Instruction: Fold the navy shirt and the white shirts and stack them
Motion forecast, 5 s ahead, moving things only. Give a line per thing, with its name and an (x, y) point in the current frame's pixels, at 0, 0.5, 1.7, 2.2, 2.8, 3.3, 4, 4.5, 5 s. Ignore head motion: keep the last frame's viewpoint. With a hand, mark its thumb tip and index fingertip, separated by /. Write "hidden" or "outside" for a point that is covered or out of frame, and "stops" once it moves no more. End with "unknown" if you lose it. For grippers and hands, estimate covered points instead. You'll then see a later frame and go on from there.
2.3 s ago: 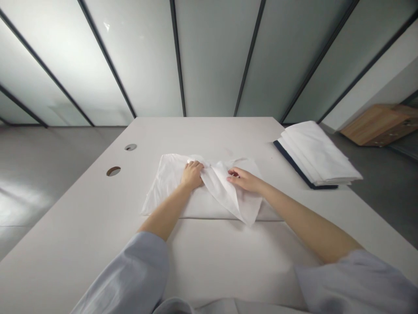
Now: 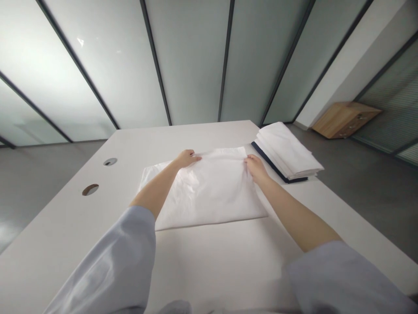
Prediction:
white shirt: (205, 189) (202, 192) (199, 178) (198, 166) (198, 168) (199, 171) (201, 179) (199, 188) (200, 187)
left hand: (200, 159)/(194, 160) (192, 165)/(189, 157) (189, 180)/(184, 173) (196, 172)/(192, 172) (168, 177)/(158, 172) (162, 183)/(151, 177) (194, 179)/(190, 169) (196, 170)/(195, 162) (192, 166)/(185, 161)
right hand: (245, 162)/(244, 162) (238, 174)/(239, 165) (202, 190)/(203, 178) (202, 169)/(199, 168) (226, 170)/(231, 163) (229, 176)/(235, 168) (209, 176)/(209, 168) (201, 167)/(199, 163) (205, 165)/(209, 160)

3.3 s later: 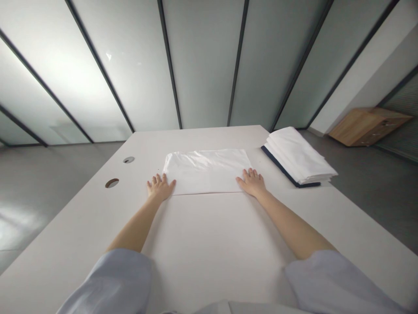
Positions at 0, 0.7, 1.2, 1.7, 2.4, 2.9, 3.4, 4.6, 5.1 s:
white shirt: (208, 172) (210, 179) (208, 189) (209, 187) (208, 191) (207, 187) (210, 184) (212, 185) (212, 188)
left hand: (174, 181)/(163, 175) (204, 179)/(199, 169) (206, 170)/(204, 164) (202, 167)/(194, 162) (183, 172)/(177, 164) (204, 189)/(201, 176) unknown
right hand: (238, 178)/(244, 171) (218, 177)/(218, 169) (211, 168)/(209, 164) (214, 166)/(218, 162) (235, 165)/(240, 161) (234, 164)/(235, 159) (227, 173)/(228, 169) (233, 169)/(232, 168) (234, 173)/(231, 163)

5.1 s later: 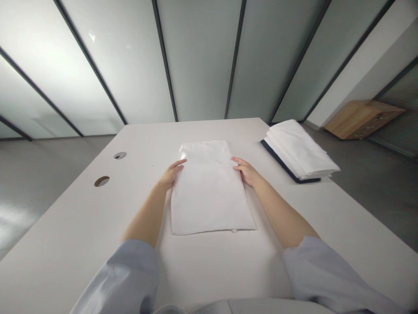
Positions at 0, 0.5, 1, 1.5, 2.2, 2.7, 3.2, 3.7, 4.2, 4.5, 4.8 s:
white shirt: (210, 184) (209, 185) (211, 188) (208, 173) (207, 162) (207, 162) (207, 165) (208, 166) (208, 164) (208, 168) (208, 170)
left hand: (184, 166)/(184, 159) (188, 174)/(188, 164) (190, 178)/(189, 170) (185, 151)/(182, 147) (183, 179)/(187, 171) (181, 181)/(187, 169) (185, 182)/(185, 173) (184, 181)/(186, 170) (182, 175)/(183, 171) (182, 170)/(180, 176) (180, 167)/(180, 174)
right hand: (233, 169)/(230, 158) (233, 174)/(227, 163) (234, 175)/(227, 166) (237, 150)/(236, 150) (236, 176)/(229, 168) (236, 178)/(229, 170) (233, 181)/(228, 171) (233, 182)/(229, 172) (233, 175)/(230, 171) (234, 168)/(230, 168) (233, 168)/(231, 170)

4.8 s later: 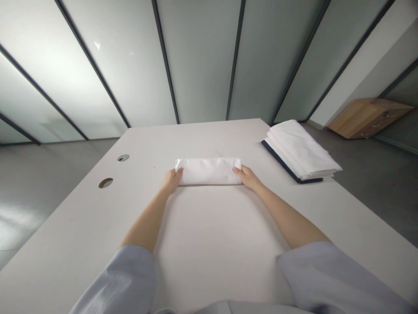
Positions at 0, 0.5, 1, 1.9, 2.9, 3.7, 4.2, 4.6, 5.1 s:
white shirt: (208, 171) (208, 174) (209, 174) (220, 175) (252, 173) (284, 152) (304, 138) (302, 142) (308, 142)
left hand: (181, 169)/(181, 176) (182, 174)/(175, 163) (207, 169)/(204, 164) (175, 167)/(173, 163) (176, 168)/(176, 166) (179, 172)/(179, 170) stops
right hand: (234, 169)/(232, 171) (236, 171)/(238, 163) (211, 168)/(209, 166) (226, 172)/(232, 173) (260, 172)/(258, 172) unknown

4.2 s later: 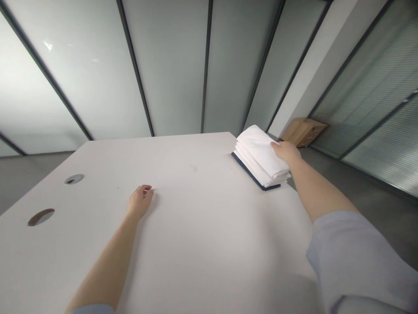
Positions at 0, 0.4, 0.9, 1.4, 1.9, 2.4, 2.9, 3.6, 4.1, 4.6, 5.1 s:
left hand: (151, 191)/(152, 189) (151, 191)/(152, 189) (152, 190)/(154, 186) (166, 194)/(160, 182) (174, 201)/(161, 185) unknown
right hand: (271, 145)/(276, 148) (270, 151)/(277, 151) (208, 172)/(207, 166) (196, 188)/(198, 179) (190, 195)/(197, 180) unknown

